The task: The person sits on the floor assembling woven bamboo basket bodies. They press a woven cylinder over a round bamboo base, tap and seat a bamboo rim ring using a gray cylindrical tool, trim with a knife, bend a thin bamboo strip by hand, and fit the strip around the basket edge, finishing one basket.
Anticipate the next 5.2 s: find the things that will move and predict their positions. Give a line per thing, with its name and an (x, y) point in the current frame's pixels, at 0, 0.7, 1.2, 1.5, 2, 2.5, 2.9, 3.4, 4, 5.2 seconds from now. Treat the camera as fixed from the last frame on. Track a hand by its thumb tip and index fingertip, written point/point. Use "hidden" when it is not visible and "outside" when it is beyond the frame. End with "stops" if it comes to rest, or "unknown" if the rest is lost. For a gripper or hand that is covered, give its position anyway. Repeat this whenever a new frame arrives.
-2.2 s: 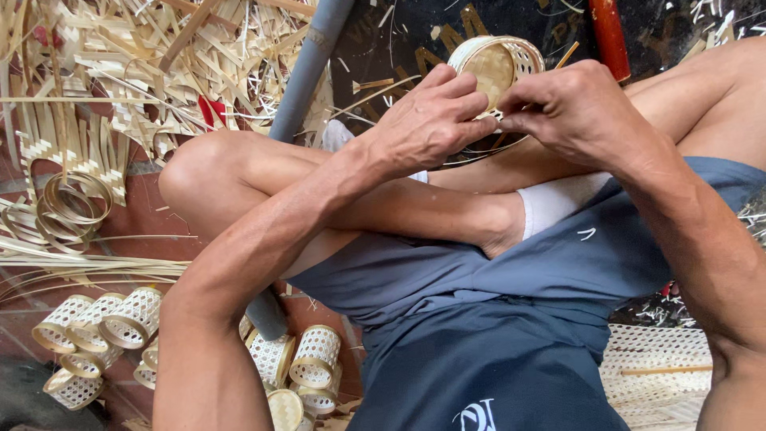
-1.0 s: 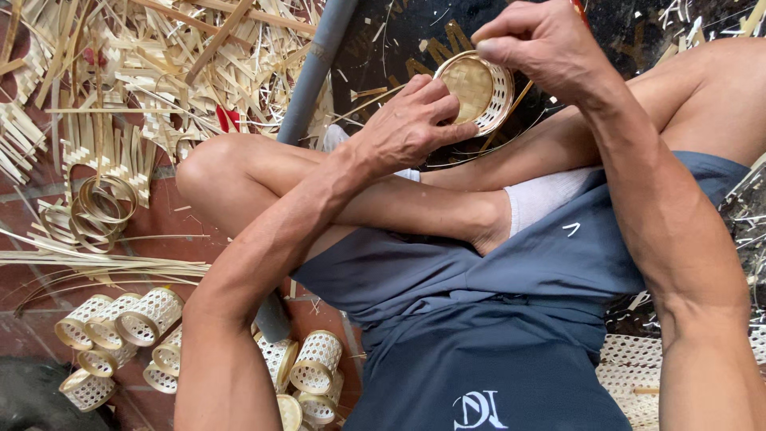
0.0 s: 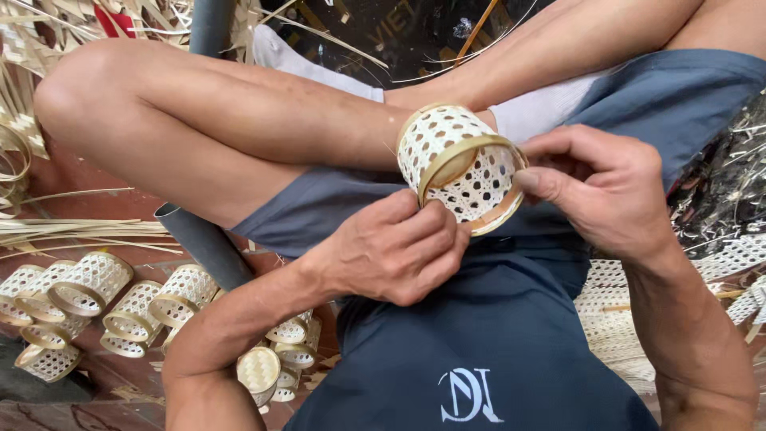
small round woven bamboo basket: (461, 169) (463, 165) (473, 171) (470, 183) (463, 182) (470, 186) (463, 166) (460, 176) (476, 199) (471, 221)
left hand: (445, 245)/(459, 221) (434, 251)/(446, 224) (440, 241)/(440, 234) (443, 255)/(438, 247) (426, 262)/(439, 241) (434, 243)/(443, 229) (436, 223)/(444, 198) (463, 235)/(456, 181) (481, 258)/(458, 179) (462, 282)/(464, 248)
right hand: (534, 171)/(533, 155) (512, 242)/(494, 210) (475, 245)/(477, 228) (480, 258)/(484, 239) (536, 248)/(506, 214) (535, 239)/(523, 226) (510, 227)/(494, 194) (466, 236)/(460, 222) (471, 229)/(467, 231) (489, 226)/(479, 238)

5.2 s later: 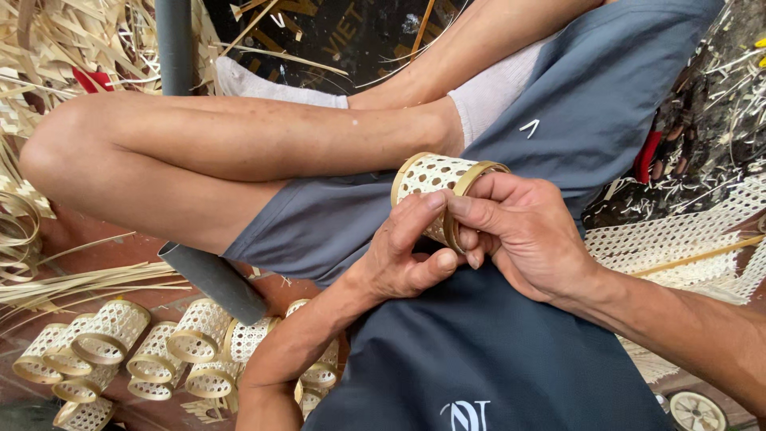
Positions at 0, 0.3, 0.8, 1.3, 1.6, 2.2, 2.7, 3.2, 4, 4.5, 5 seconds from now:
small round woven bamboo basket: (449, 195) (447, 198) (439, 192) (440, 178) (431, 156) (413, 134) (433, 181) (434, 179) (421, 172) (392, 118) outside
left hand: (453, 259)/(443, 220) (454, 254)/(430, 213) (441, 253)/(364, 183) (421, 232)/(405, 180) (416, 208)/(412, 179) (408, 165)/(400, 128) (407, 238)/(415, 214) (397, 263)/(401, 246) (421, 236)/(435, 210) (405, 194)/(418, 157) (322, 3)/outside
right hand: (468, 197)/(461, 212) (475, 190)/(458, 204) (507, 130)/(507, 118) (507, 199)/(476, 169) (477, 202)/(468, 173) (443, 148)/(445, 119) (474, 226)/(473, 197) (478, 221)/(483, 208) (475, 208)/(458, 187) (469, 113)/(464, 38) outside

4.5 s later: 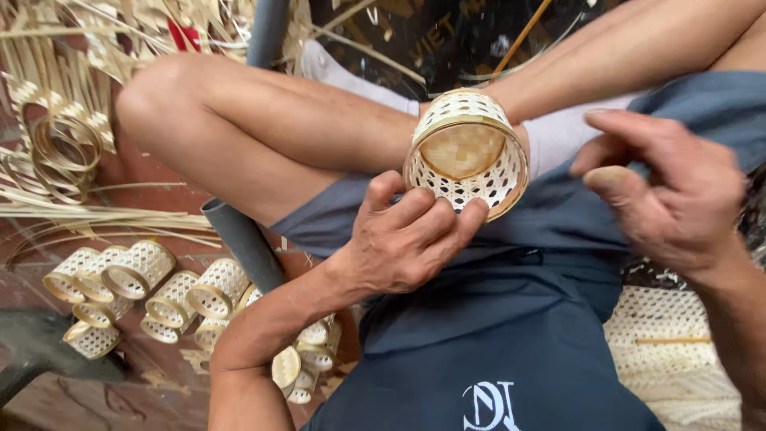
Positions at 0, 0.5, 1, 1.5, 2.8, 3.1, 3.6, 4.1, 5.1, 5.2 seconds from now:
small round woven bamboo basket: (466, 156) outside (478, 23) (478, 19) (483, 40) (481, 33) (482, 47) (497, 16) outside outside
left hand: (459, 230)/(483, 201) (422, 27)/outside (439, 43)/(437, 0) (435, 43)/outside (458, 34)/outside (447, 51)/outside (453, 57)/(449, 10) (458, 52)/outside (306, 66)/outside (231, 71)/(205, 13)
right hand: (550, 176)/(565, 104) outside (527, 11)/outside (519, 30)/outside (537, 13)/outside (526, 25)/(526, 0) (523, 21)/(536, 6) (530, 33)/outside outside outside

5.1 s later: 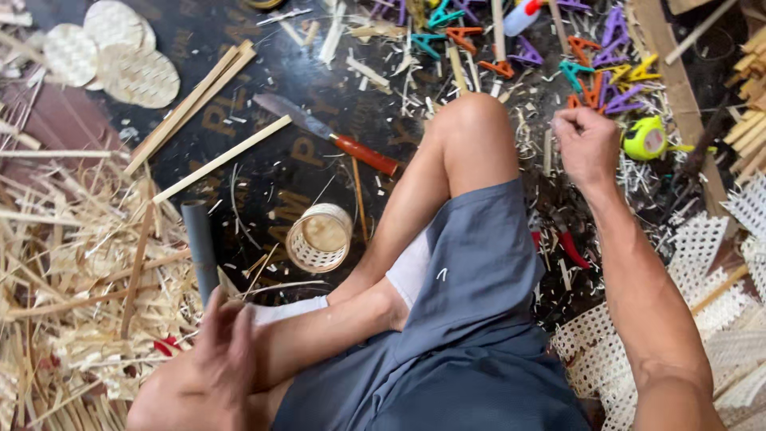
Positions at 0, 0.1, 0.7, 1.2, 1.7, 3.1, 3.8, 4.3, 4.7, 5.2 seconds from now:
long thin bamboo strip: hidden hidden hidden outside hidden (403, 197) (427, 251) (405, 189) (327, 191) (324, 200)
left hand: (241, 312)/(209, 288) (200, 342)/(173, 319) (284, 290)/(265, 279) (283, 273)/(265, 259) (143, 157)/(159, 165) (296, 278)/(291, 281) (320, 296)/(303, 285) (306, 246)/(296, 235) (307, 237)/(300, 221) (314, 239)/(315, 222)
right hand: (557, 118)/(555, 116) (577, 132)/(575, 130) outside outside/(346, 1) (241, 139)/(231, 127) (321, 262)/(310, 258) (390, 258)/(403, 260) (396, 198)/(358, 205) (344, 179)/(328, 183) (340, 185)/(327, 193)

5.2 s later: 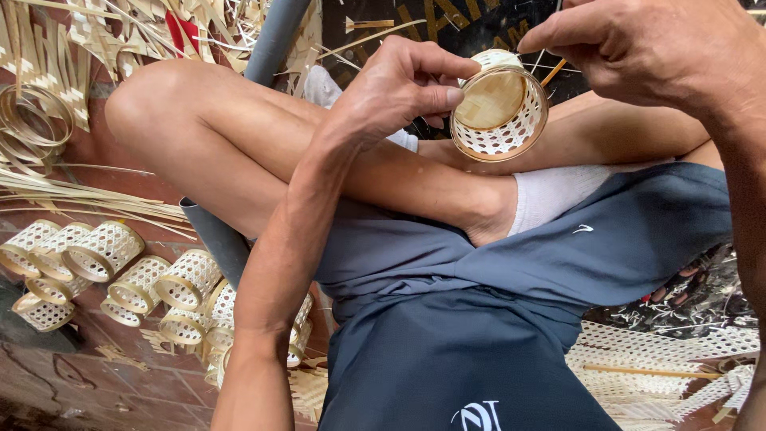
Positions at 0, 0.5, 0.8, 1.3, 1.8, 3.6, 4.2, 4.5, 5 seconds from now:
small round woven bamboo basket: (498, 107) (497, 105) (497, 106) (495, 110) (495, 113) (481, 131) (479, 120) stops
long thin bamboo strip: (522, 55) (512, 56) (519, 57) (674, 99) (504, 67) hidden hidden hidden hidden
left hand: (462, 95)/(477, 72) (464, 88)/(480, 69) (471, 81)/(477, 70) (469, 83)/(476, 74) (479, 73)/(486, 70) (445, 98)/(451, 96) (446, 104)/(454, 95) stops
right hand: (564, 54)/(535, 48) (551, 60)/(522, 50) (525, 58)/(512, 49) (502, 64)/(507, 53) (511, 72)/(507, 73) (468, 92)/(473, 86) (455, 97)/(455, 95) (456, 100)/(454, 101) (449, 129)/(447, 123)

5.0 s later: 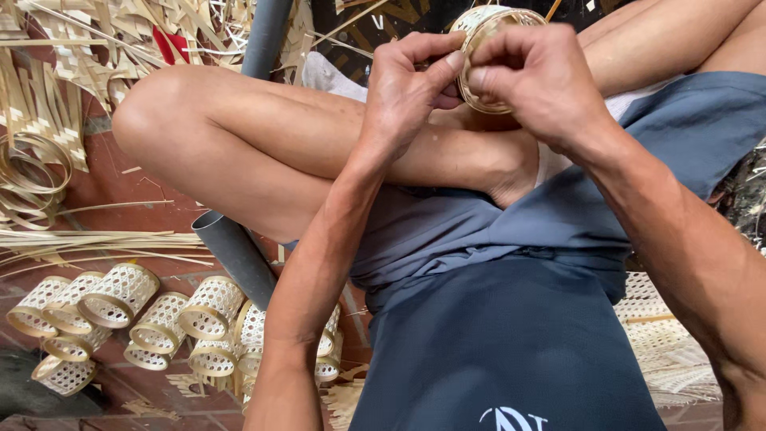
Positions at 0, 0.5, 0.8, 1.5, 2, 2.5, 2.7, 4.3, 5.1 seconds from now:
small round woven bamboo basket: (498, 57) (495, 61) (493, 64) (499, 57) (502, 55) (498, 51) (499, 55) (489, 64) (475, 65)
long thin bamboo strip: hidden hidden hidden outside (475, 28) (682, 44) (685, 53) (478, 27) (483, 16)
left hand: (461, 52)/(465, 36) (458, 62)/(466, 47) (461, 61)/(467, 45) (456, 61)/(462, 44) (455, 67)/(459, 48) (468, 59)/(465, 44) (489, 36)/(475, 32) (455, 51)/(456, 42) (446, 41)/(444, 42)
right hand: (466, 74)/(463, 69) (469, 39)/(472, 40) (466, 39)/(467, 43) (477, 57)/(474, 52) (506, 22)/(500, 6) (513, 17)/(524, 15) (507, 14)/(519, 10) unknown

